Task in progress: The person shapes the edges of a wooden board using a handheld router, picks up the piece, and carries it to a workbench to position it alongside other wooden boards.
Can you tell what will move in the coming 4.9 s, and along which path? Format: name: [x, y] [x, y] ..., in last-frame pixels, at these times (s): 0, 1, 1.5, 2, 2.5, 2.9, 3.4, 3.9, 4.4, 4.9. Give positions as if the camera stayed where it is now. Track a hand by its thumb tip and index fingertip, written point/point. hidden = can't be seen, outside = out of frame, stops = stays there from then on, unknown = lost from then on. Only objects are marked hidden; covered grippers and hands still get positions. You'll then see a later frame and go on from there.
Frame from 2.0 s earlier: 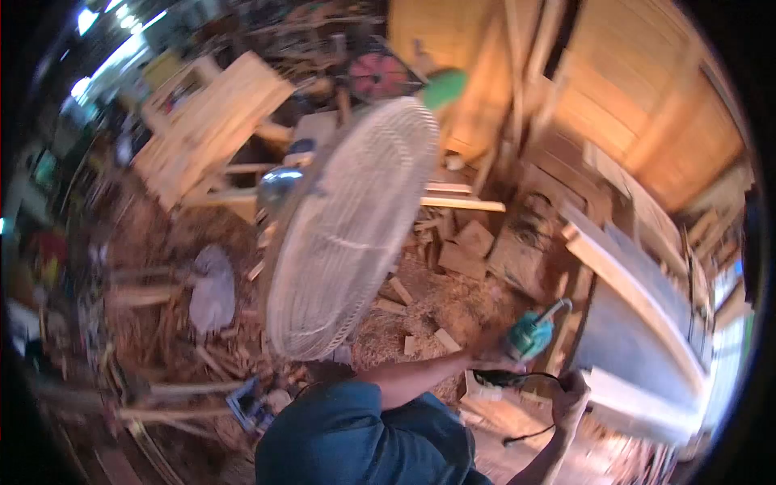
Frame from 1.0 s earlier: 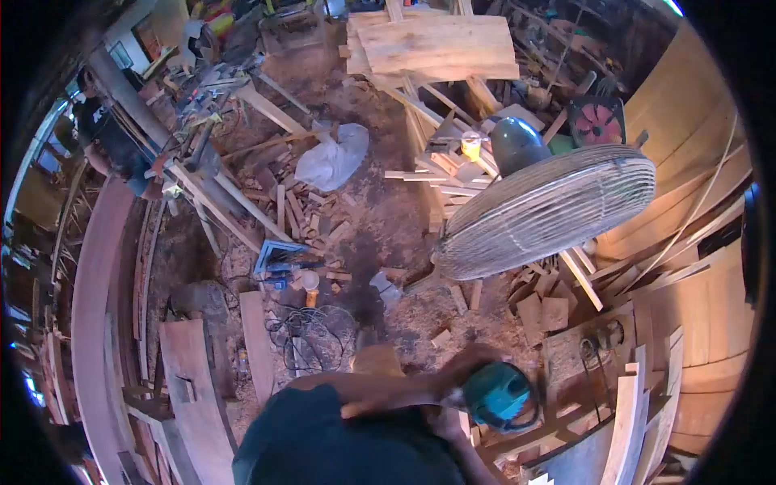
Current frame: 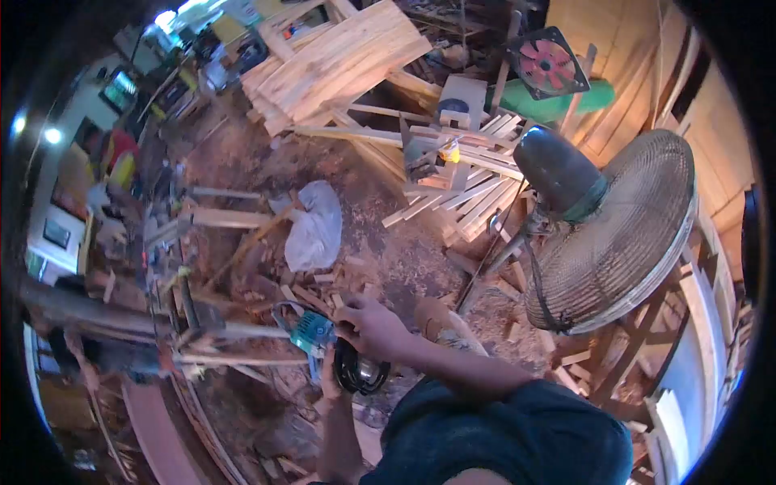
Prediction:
teal handheld router with black cord: [323, 339] [360, 124] [441, 103] [472, 141] stops
left hand: [328, 349]/[339, 334] [361, 116]/[368, 123] [444, 104]/[444, 106] [467, 138]/[470, 134] [448, 129]/[442, 126] [457, 105]/[470, 117] [507, 232]/[453, 258] outside outside [657, 432]/[672, 416]
right hand: [341, 332]/[340, 320] [436, 143]/[445, 150] [351, 256]/[347, 269] [325, 216]/[316, 223] [368, 256]/[363, 265] [407, 329]/[404, 330] [333, 334]/[328, 335] [389, 408]/[387, 407] [457, 469]/[449, 469] [543, 484]/[537, 482]

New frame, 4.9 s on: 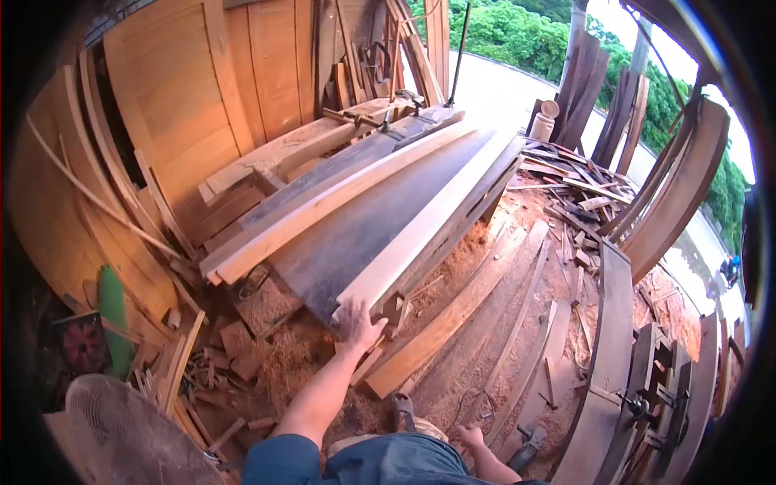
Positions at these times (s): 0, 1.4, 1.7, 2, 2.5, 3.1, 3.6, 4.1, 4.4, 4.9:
long pinkish wooden board: [434, 216] [358, 155] [372, 159] [403, 181] [444, 219] [367, 461] outside outside outside hidden
long pale yellow wooden board: [441, 227] [378, 191] [384, 193] [400, 204] [440, 258] [370, 437] [311, 469] outside outside hidden
left hand: [384, 321]/[365, 299] [269, 252]/[262, 227] [283, 250]/[275, 225] [312, 281]/[303, 264] [349, 388]/[336, 380] [369, 484]/outside outside outside outside unknown
right hand: [456, 427]/[455, 431] [365, 259]/[384, 246] [366, 258]/[385, 245] [374, 256]/[392, 242] [424, 274]/[401, 249] [442, 329]/[406, 328] [387, 449]/[364, 436] outside outside unknown

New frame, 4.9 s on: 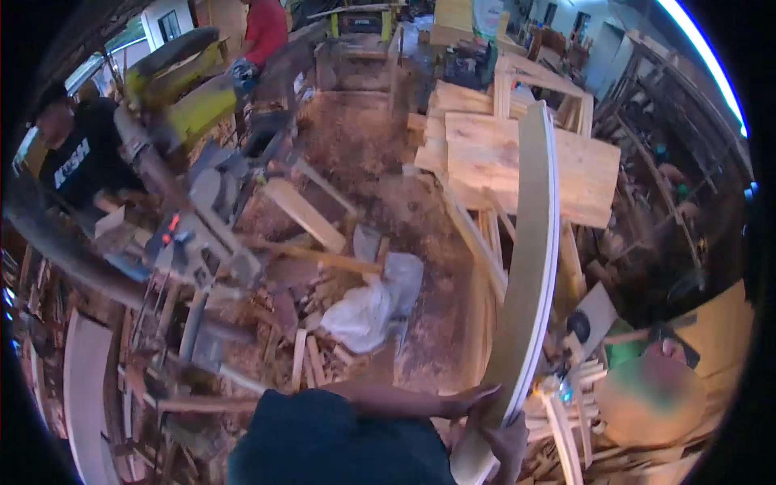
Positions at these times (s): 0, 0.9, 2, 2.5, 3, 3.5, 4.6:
long pinkish wooden board: [543, 297] [450, 82] [270, 49] [227, 63] [183, 89] [166, 103] [159, 86]
long pale yellow wooden board: [525, 295] [439, 87] [268, 57] [225, 68] [180, 93] [162, 107] [156, 90]
left hand: [501, 388]/[509, 397] [451, 111]/[464, 118] [280, 50]/[289, 54] [235, 65]/[241, 69] [192, 89]/[197, 92] [171, 110]/[177, 116] [155, 88]/[159, 94]
right hand: [479, 427]/[511, 412] [483, 166]/[494, 157] [326, 52]/[326, 48] [267, 51]/[262, 45] [211, 70]/[215, 68] [177, 86]/[187, 86] [160, 93]/[168, 90]

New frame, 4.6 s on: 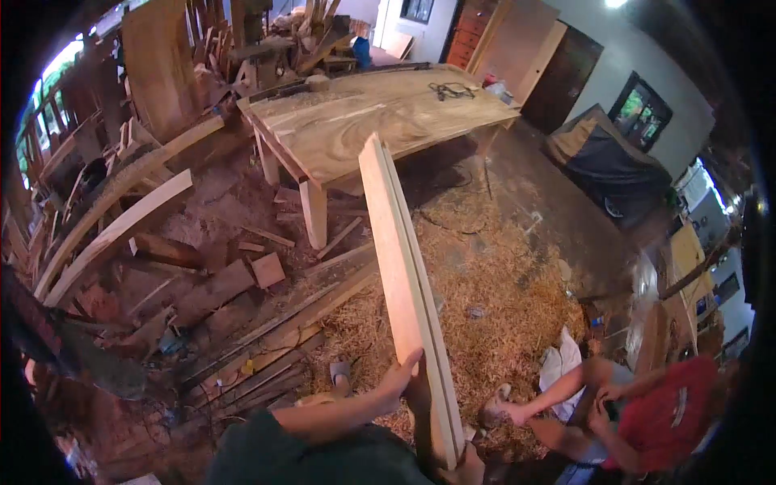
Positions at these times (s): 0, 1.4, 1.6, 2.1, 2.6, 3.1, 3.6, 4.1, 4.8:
long pinkish wooden board: [429, 309] [420, 126] [419, 114] [421, 97] [371, 147] stops
long pale yellow wooden board: [409, 313] [406, 170] [408, 153] [408, 127] [425, 136] [422, 136] [412, 159] [424, 89] [442, 164]
left hand: [418, 348]/[414, 359] [352, 111]/[329, 118] [355, 110]/[337, 101] [388, 113]/[377, 97] [400, 125]/[384, 108] [416, 121]/[402, 107] [431, 109]/[420, 88] [467, 143]/[447, 131] [453, 141]/[446, 134]
right hand: [435, 460]/[460, 441] [428, 128]/[419, 120] [423, 122]/[414, 115] [434, 102]/[422, 93] [443, 110]/[438, 101] [447, 118]/[436, 104] [466, 129]/[457, 113] [470, 104]/[463, 94] [476, 109]/[467, 114]

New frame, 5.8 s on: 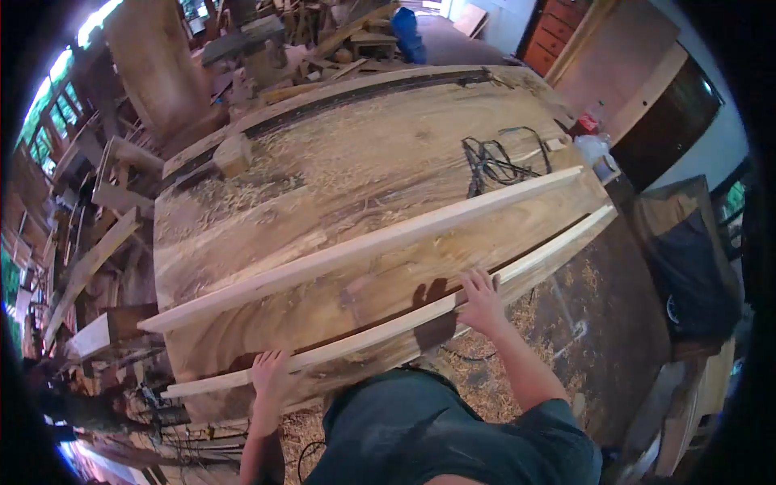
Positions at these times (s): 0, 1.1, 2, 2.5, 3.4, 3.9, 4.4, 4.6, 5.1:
long pinkish wooden board: [370, 246] [435, 224] [474, 247] [432, 260] [345, 286] [359, 290] [355, 286] [351, 286] [372, 280]
long pale yellow wooden board: [394, 327] [376, 334] stops
left hand: [306, 371]/[289, 356] [347, 284]/[332, 258] [400, 283]/[386, 253] [346, 311]/[316, 295] [333, 325]/[293, 307] [333, 324]/[294, 304] [331, 325]/[293, 304] stops
right hand: [453, 314]/[461, 277] [483, 282]/[478, 251] [483, 285]/[482, 255] [527, 244]/[538, 215] [439, 275]/[442, 258] [431, 276]/[439, 263] [432, 268]/[436, 251] [439, 265]/[436, 238] [461, 276]/[461, 233]

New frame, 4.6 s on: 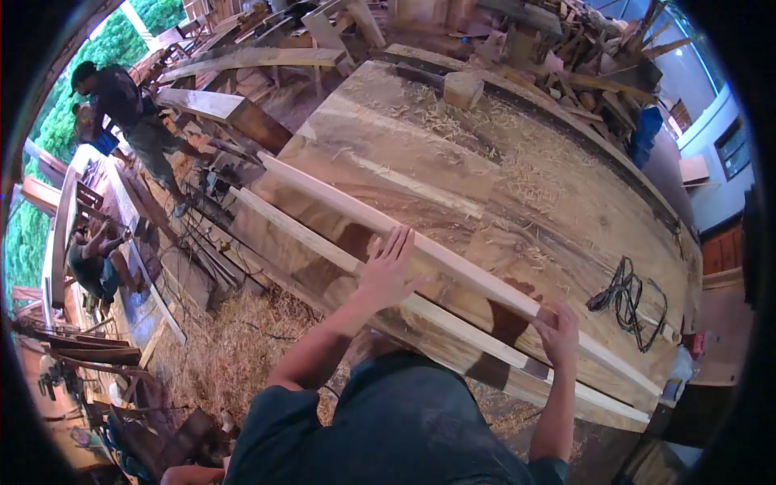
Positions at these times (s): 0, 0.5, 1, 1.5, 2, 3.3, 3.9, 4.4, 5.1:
long pinkish wooden board: [464, 269] [485, 282] [485, 280] [470, 273] [445, 269] [502, 318] [547, 355] [571, 316] [540, 273]
long pale yellow wooden board: [441, 318] [441, 318] [441, 318] [441, 318] [441, 318] [484, 342] [533, 364] [560, 326] [534, 288]
left hand: [426, 278]/[410, 231] [423, 279]/[412, 231] [423, 279]/[412, 231] [422, 280]/[416, 235] [425, 281]/[415, 239] [423, 326]/[452, 271] [415, 309]/[434, 277] [454, 289]/[475, 247] [471, 270]/[480, 229]
right hand: [535, 324]/[553, 304] [537, 349]/[568, 320] [545, 341]/[568, 318] [546, 326]/[555, 314] [538, 334]/[548, 327] [529, 369]/[555, 324] [551, 375]/[559, 352] [573, 343]/[585, 318] [580, 323]/[591, 303]

